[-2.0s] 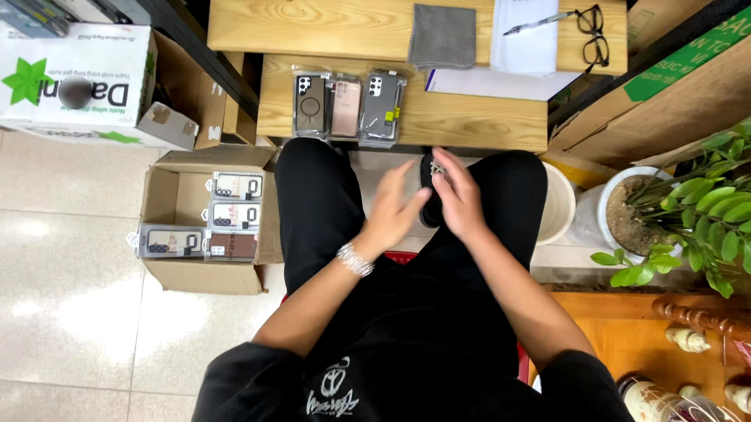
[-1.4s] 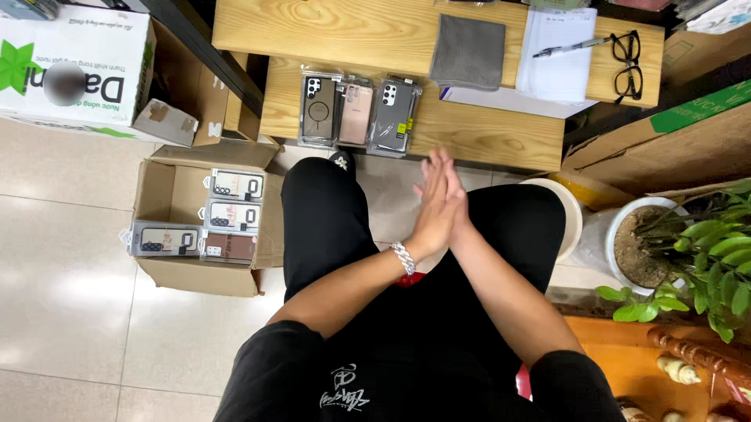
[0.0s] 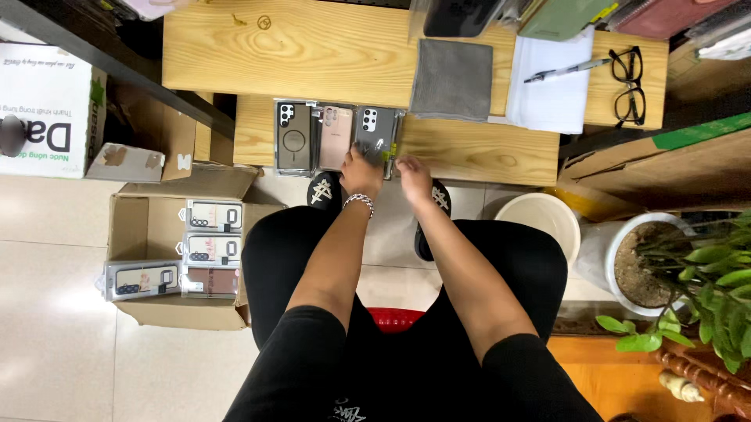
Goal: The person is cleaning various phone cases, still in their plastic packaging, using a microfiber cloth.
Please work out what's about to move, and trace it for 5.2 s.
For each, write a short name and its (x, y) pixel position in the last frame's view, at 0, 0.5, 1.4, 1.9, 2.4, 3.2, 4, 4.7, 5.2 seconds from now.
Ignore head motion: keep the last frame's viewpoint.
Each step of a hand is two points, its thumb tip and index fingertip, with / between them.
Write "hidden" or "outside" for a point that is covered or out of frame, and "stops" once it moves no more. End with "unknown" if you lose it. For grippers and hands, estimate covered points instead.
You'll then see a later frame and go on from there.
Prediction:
gray phone case in plastic packaging: (377, 136) (379, 133) (373, 96) (363, 97) (356, 96) (344, 95) (376, 98) (411, 162) (405, 182)
gray microfiber cloth: (453, 80) (453, 80) (453, 80) (463, 119) (415, 108) (409, 170) (384, 151) (468, 133) (425, 145)
left hand: (380, 161)/(355, 147) (382, 162)/(364, 148) (371, 117)/(361, 83) (359, 119)/(345, 75) (405, 164)/(404, 108) (349, 117)/(314, 62) (343, 110)/(353, 74) (416, 171)/(420, 115) (413, 163)/(426, 140)
right hand: (397, 161)/(398, 156) (391, 163)/(395, 154) (466, 93)/(459, 117) (482, 105)/(485, 110) (388, 143)/(409, 90) (444, 158)/(429, 142) (365, 204)/(345, 163) (497, 147)/(493, 119) (425, 204)/(406, 130)

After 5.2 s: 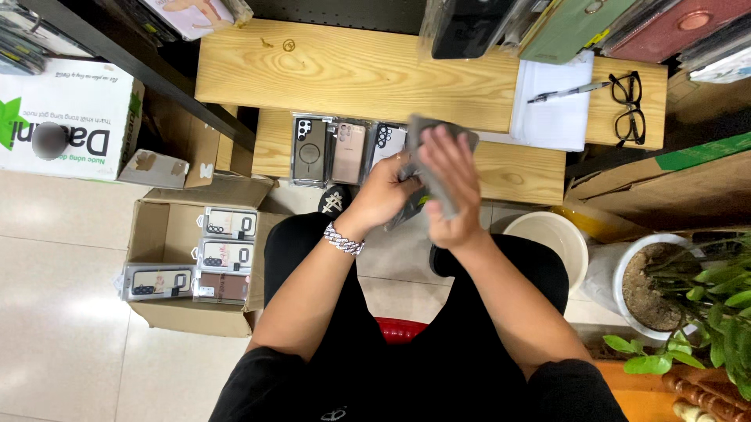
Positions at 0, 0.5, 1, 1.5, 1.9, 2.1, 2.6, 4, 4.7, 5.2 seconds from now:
gray phone case in plastic packaging: (417, 195) (410, 184) (410, 188) (410, 188) (410, 188) (415, 189) (400, 223) (378, 116) (417, 150) (414, 121)
gray microfiber cloth: (437, 158) (436, 157) (465, 139) (433, 164) (430, 164) (448, 158) (424, 168) (432, 181) (453, 155) (472, 141)
left hand: (424, 177)/(437, 156) (424, 180)/(434, 176) (421, 175)/(432, 147) (418, 181)/(436, 172) (424, 182)/(437, 180) (424, 175)/(439, 158) (423, 187)/(441, 161) (350, 86)/(348, 62) (418, 131)/(417, 122) (425, 149)/(419, 124)
right hand: (435, 213)/(419, 145) (439, 156)/(425, 130) (449, 180)/(443, 133) (411, 181)/(403, 143) (427, 170)/(413, 139) (455, 146)/(438, 126) (398, 197)/(386, 157) (443, 159)/(436, 159) (438, 151)/(425, 158) (475, 120)/(474, 119)

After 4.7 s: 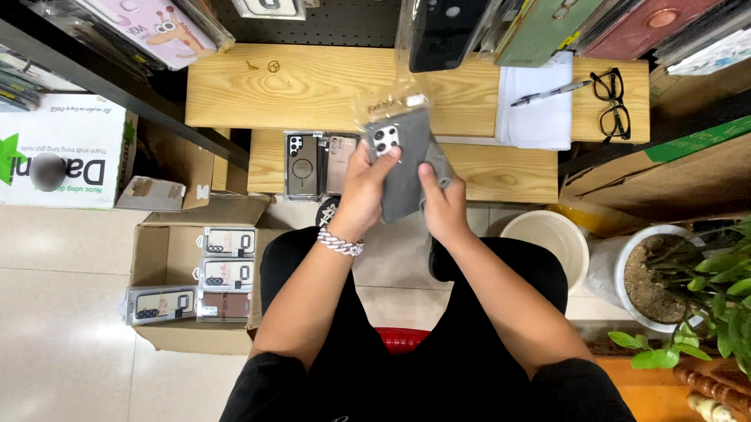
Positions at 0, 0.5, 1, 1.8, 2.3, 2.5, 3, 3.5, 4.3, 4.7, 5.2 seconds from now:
gray phone case in plastic packaging: (401, 162) (397, 133) (406, 144) (383, 136) (419, 198) (405, 168) (392, 139) (385, 156) (418, 180) (409, 201) (409, 189)
gray microfiber cloth: (437, 164) (453, 150) (458, 145) (400, 182) (444, 134) (460, 137) (391, 183) (427, 174) (449, 157) (435, 154) (423, 157)
left hand: (400, 144)/(398, 135) (410, 159)/(403, 135) (423, 160)/(418, 147) (336, 124)/(374, 112) (417, 172)/(422, 154) (397, 148)/(415, 126) (395, 146)/(388, 114) (368, 127)/(371, 108) (427, 169)/(413, 137) (412, 177)/(428, 162) (416, 179)/(432, 165)
right hand: (422, 161)/(411, 169) (455, 129)/(455, 128) (459, 136)/(458, 134) (365, 232)/(359, 189) (438, 156)/(441, 115) (493, 150)/(476, 130) (397, 220)/(385, 170) (445, 195)/(416, 143) (464, 159)/(456, 128) (435, 205)/(412, 147) (429, 159)/(425, 128)

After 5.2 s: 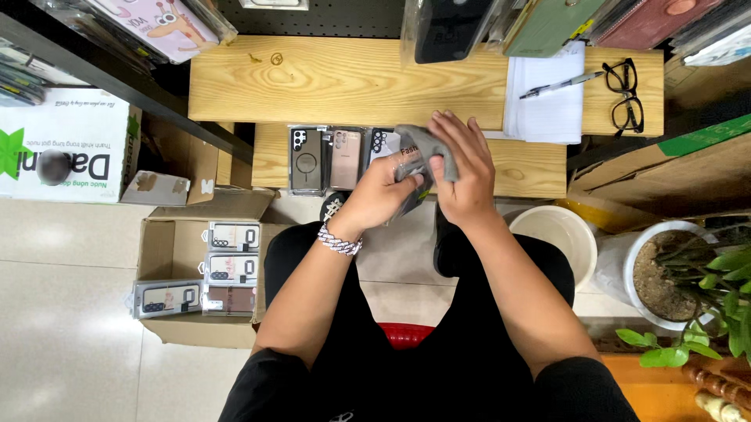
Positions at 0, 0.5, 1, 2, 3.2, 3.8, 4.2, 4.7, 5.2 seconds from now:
gray phone case in plastic packaging: (413, 185) (400, 214) (416, 179) (397, 145) (391, 151) (407, 160) (410, 159) (396, 139) (435, 196)
gray microfiber cloth: (428, 152) (428, 153) (442, 160) (435, 163) (453, 142) (439, 149) (467, 138) (393, 187) (454, 154)
left hand: (420, 176)/(437, 161) (416, 175)/(433, 154) (418, 185)/(443, 171) (391, 124)/(401, 129) (397, 155)/(383, 114) (398, 163)/(386, 117) (398, 163)/(389, 110) (359, 149)/(377, 101) (440, 195)/(435, 136)
right hand: (434, 155)/(430, 123) (415, 213)/(399, 157) (448, 161)/(430, 130) (462, 168)/(448, 146) (472, 118)/(469, 134) (442, 170)/(444, 125) (485, 151)/(479, 135) (385, 209)/(381, 163) (466, 164)/(453, 119)

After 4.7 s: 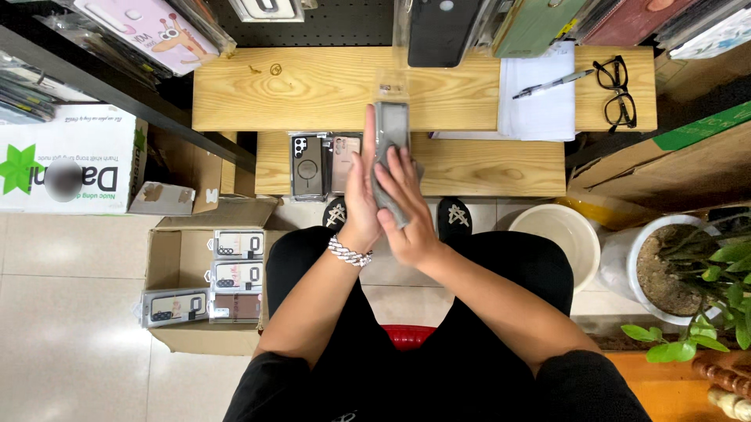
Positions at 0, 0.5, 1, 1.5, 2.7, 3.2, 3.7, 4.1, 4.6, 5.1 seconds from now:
gray phone case in plastic packaging: (392, 141) (433, 196) (409, 186) hidden (403, 231) (413, 199) (410, 218) (414, 203) (404, 221) (414, 204)
gray microfiber cloth: (391, 188) (449, 153) (425, 157) (424, 170) (415, 160) (453, 143) (418, 152) (440, 138) (404, 158) (443, 143)
left hand: (356, 152)/(373, 106) (438, 194)/(431, 138) (415, 185)/(432, 176) (418, 187)/(428, 188) (406, 196)/(419, 160) (407, 197)/(419, 126) (418, 189)/(428, 152) (408, 197)/(421, 131) (403, 179)/(415, 126) (418, 197)/(427, 139)
right hand: (384, 209)/(379, 165) (460, 163)/(446, 120) (425, 166)/(406, 139) (411, 188)/(392, 158) (386, 205)/(371, 167) (479, 139)/(460, 151) (405, 182)/(392, 150) (444, 146)/(437, 121) (400, 195)/(380, 159) (447, 130)/(435, 132)

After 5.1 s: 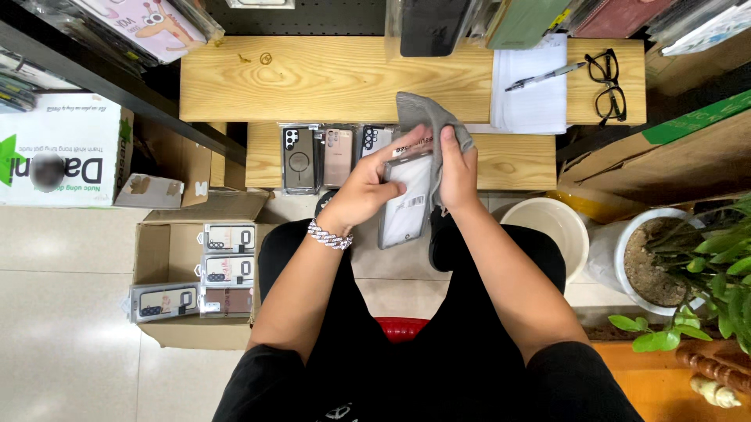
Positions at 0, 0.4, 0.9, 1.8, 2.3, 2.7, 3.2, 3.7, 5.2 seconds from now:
gray phone case in plastic packaging: (406, 196) (385, 159) (375, 146) (364, 135) (405, 202) (410, 193) hidden hidden (394, 130)
gray microfiber cloth: (435, 135) (440, 141) (414, 164) (376, 192) (408, 143) (436, 132) (399, 148) (409, 155) (459, 127)
left hand: (411, 189)/(420, 130) (371, 126)/(363, 98) (352, 111)/(351, 104) (319, 107)/(353, 86) (385, 141)/(410, 135) (419, 173)/(427, 140) (403, 172)/(416, 154) (410, 182)/(422, 185) (413, 156)/(413, 152)
right hand: (440, 121)/(428, 123) (463, 123)/(464, 131) (414, 168)/(402, 140) (357, 233)/(344, 194) (398, 167)/(392, 123) (450, 134)/(438, 163) (398, 179)/(379, 147) (402, 178)/(383, 154) (467, 109)/(448, 116)

